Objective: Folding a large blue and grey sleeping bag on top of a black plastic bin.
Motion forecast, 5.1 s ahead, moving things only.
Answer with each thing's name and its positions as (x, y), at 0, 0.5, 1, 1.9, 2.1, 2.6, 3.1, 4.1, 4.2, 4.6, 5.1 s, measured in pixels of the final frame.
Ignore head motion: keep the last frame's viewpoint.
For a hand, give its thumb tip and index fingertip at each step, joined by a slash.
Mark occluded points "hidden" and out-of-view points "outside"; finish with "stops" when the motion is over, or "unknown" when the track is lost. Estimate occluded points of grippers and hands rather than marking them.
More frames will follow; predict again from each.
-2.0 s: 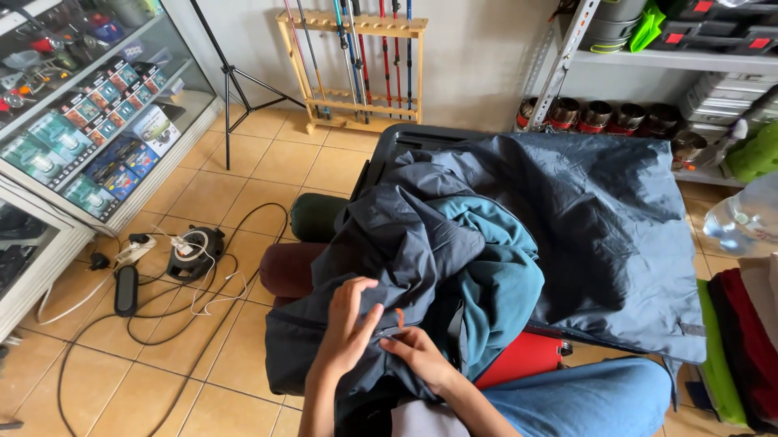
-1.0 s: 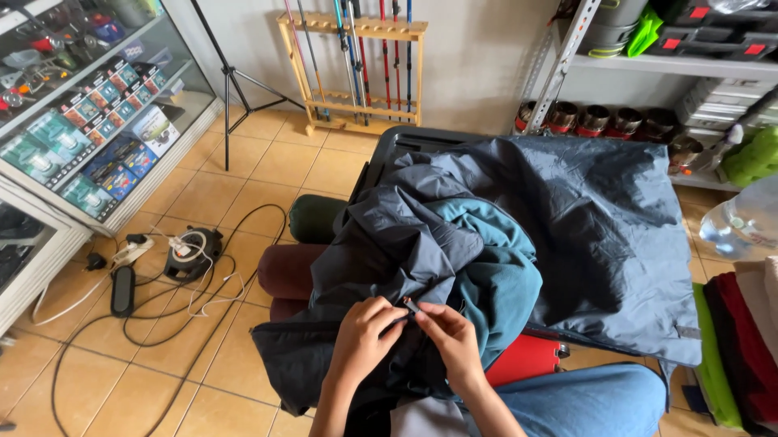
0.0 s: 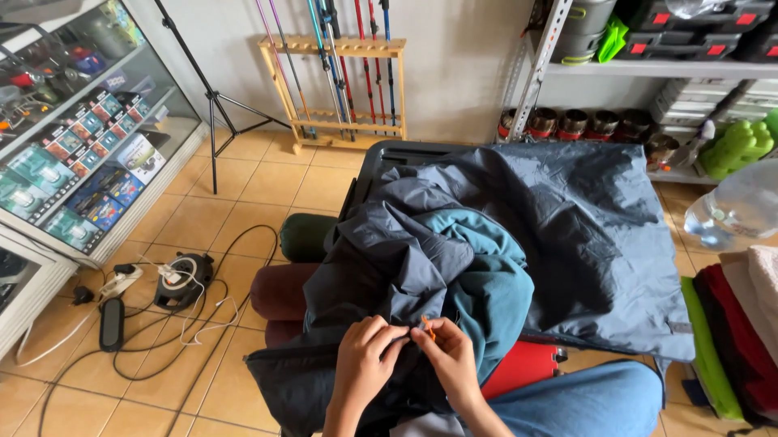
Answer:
left hand: (405, 335)/(405, 332) (397, 326)/(398, 327) (298, 312)/(303, 305) (421, 335)/(421, 331) (405, 328)/(412, 327) (315, 307)/(321, 304) (400, 324)/(391, 299) (247, 319)/(249, 316) (248, 317)/(247, 312) (386, 277)/(384, 264) (352, 284)/(355, 283)
right hand: (416, 332)/(422, 332) (445, 313)/(445, 325) (455, 306)/(456, 314) (441, 327)/(443, 326) (460, 309)/(464, 317) (466, 292)/(466, 296) (416, 296)/(419, 297) (391, 312)/(400, 316) (389, 309)/(397, 312) (394, 256)/(402, 255) (423, 262)/(430, 262)

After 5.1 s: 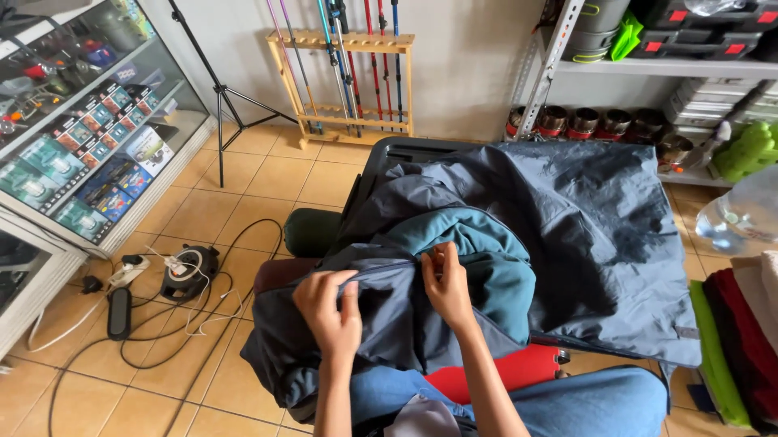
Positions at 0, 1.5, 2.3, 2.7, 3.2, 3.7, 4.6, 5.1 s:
blue-grey sleeping bag: (479, 250) (455, 245) (461, 237) (461, 239) (461, 240) (462, 237) (462, 235) (475, 231)
left hand: (353, 279)/(357, 277) (381, 288)/(381, 292) (293, 289)/(299, 284) (415, 279)/(414, 266) (391, 274)/(392, 270) (356, 275)/(358, 273) (419, 280)/(422, 264) (453, 262)/(458, 254)
right hand: (426, 258)/(433, 258) (459, 258)/(468, 259) (486, 249)/(493, 252) (426, 266)/(430, 266) (428, 264)/(430, 263) (455, 256)/(459, 258) (471, 261)/(476, 262) (494, 261)/(501, 264)

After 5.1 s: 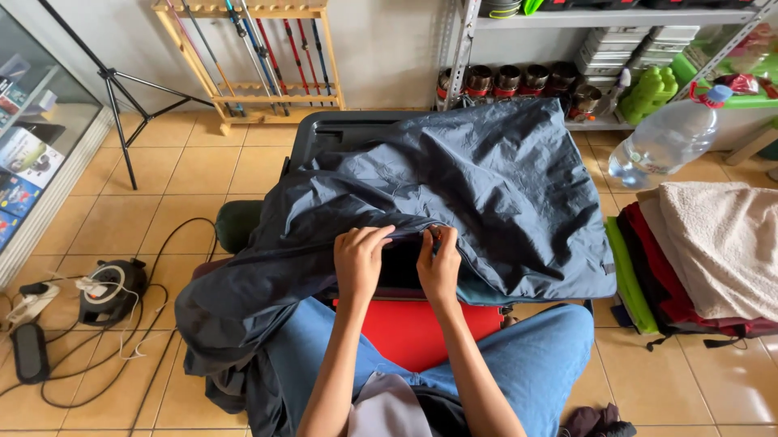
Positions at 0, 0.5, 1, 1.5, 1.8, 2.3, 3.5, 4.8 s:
blue-grey sleeping bag: (407, 204) (407, 193) (408, 197) (408, 199) (409, 199) (422, 196) (419, 205) (449, 203)
left hand: (389, 238)/(393, 230) (353, 214)/(354, 209) (430, 248)/(432, 233) (444, 255)/(451, 245) (432, 250)/(437, 241) (422, 249)/(427, 242) (419, 271)/(421, 268) (579, 301)/(570, 300)
right hand: (430, 231)/(436, 233) (483, 233)/(488, 236) (498, 245)/(503, 243) (494, 249)/(498, 248) (520, 252)/(525, 256) (568, 269)/(576, 273) (597, 303)/(604, 309) (604, 290)/(602, 290)

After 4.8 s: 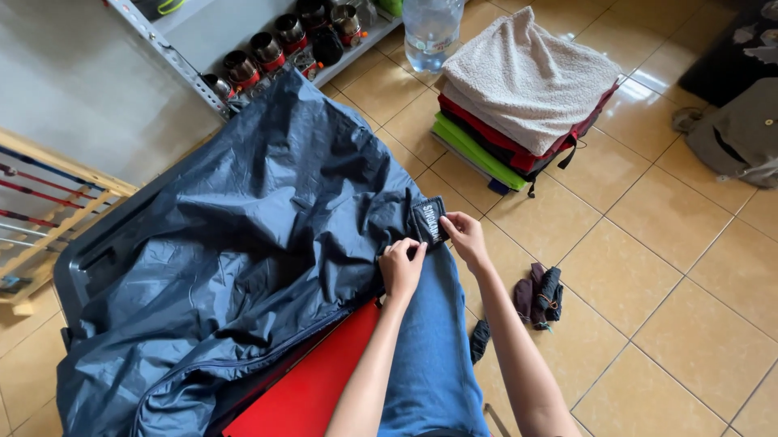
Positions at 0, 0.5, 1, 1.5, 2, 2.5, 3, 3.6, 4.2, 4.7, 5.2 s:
blue-grey sleeping bag: (243, 255) (235, 255) (233, 252) (225, 254) (233, 245) (238, 236) (227, 264) (222, 300) (215, 309) (209, 317) (183, 353)
left hand: (424, 245)/(418, 249) (423, 241)/(412, 240) (411, 225)/(413, 217) (413, 224)/(416, 227) (415, 226)/(409, 233) (406, 220)/(402, 236) (302, 338)/(284, 317) outside unknown
right hand: (438, 217)/(439, 216) (437, 211)/(434, 219) (451, 229)/(447, 224) (441, 211)/(440, 213) (435, 211)/(435, 209) (418, 208)/(421, 198) (406, 220)/(415, 197) (412, 238)/(444, 242) unknown

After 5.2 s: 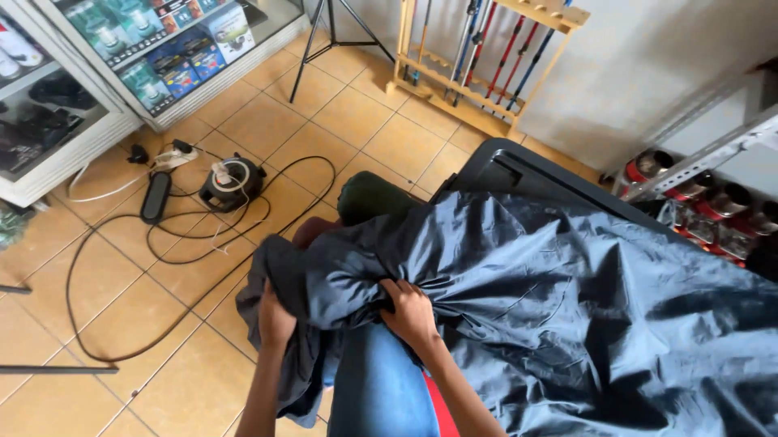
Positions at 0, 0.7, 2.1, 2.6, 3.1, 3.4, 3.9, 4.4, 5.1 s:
blue-grey sleeping bag: (498, 303) (570, 278) (733, 146) (647, 228) (612, 252) (608, 268) (576, 289) (555, 309) (577, 316)
left hand: (294, 296)/(283, 272) (363, 171)/(348, 145) outside (416, 99)/(410, 107) (412, 140)/(405, 148) (346, 184)/(336, 184) (290, 221)/(284, 222) (286, 245)/(279, 249) (515, 347)/(525, 328)
right hand: (381, 311)/(381, 282) (464, 273)/(467, 253) outside outside outside outside outside outside (555, 376)/(573, 355)

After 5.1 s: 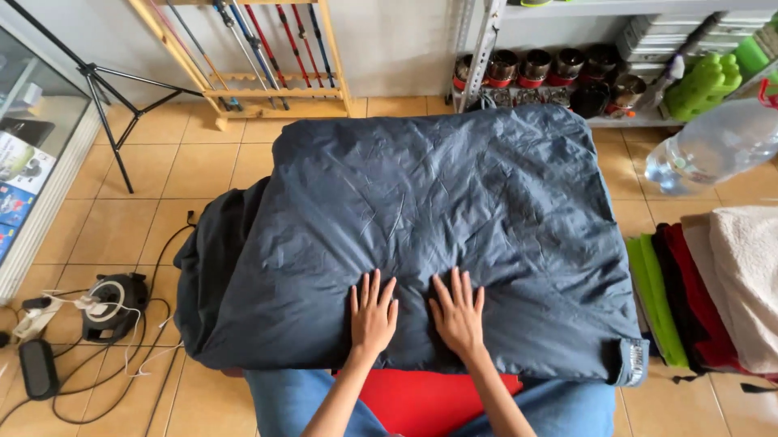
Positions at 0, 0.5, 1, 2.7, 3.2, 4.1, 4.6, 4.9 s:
blue-grey sleeping bag: (425, 243) (428, 241) (424, 220) (439, 214) (415, 241) (461, 229) (509, 211) (483, 227)
left hand: (391, 299)/(391, 279) (304, 289)/(289, 264) (328, 192)/(325, 173) (308, 250)/(302, 237) unknown
right hand: (437, 300)/(441, 275) (548, 296)/(576, 280) (482, 213)/(493, 192) (618, 312)/(621, 300) (627, 335)/(632, 343) (631, 289)/(617, 297) (621, 306)/(619, 293) (590, 328)/(592, 299)

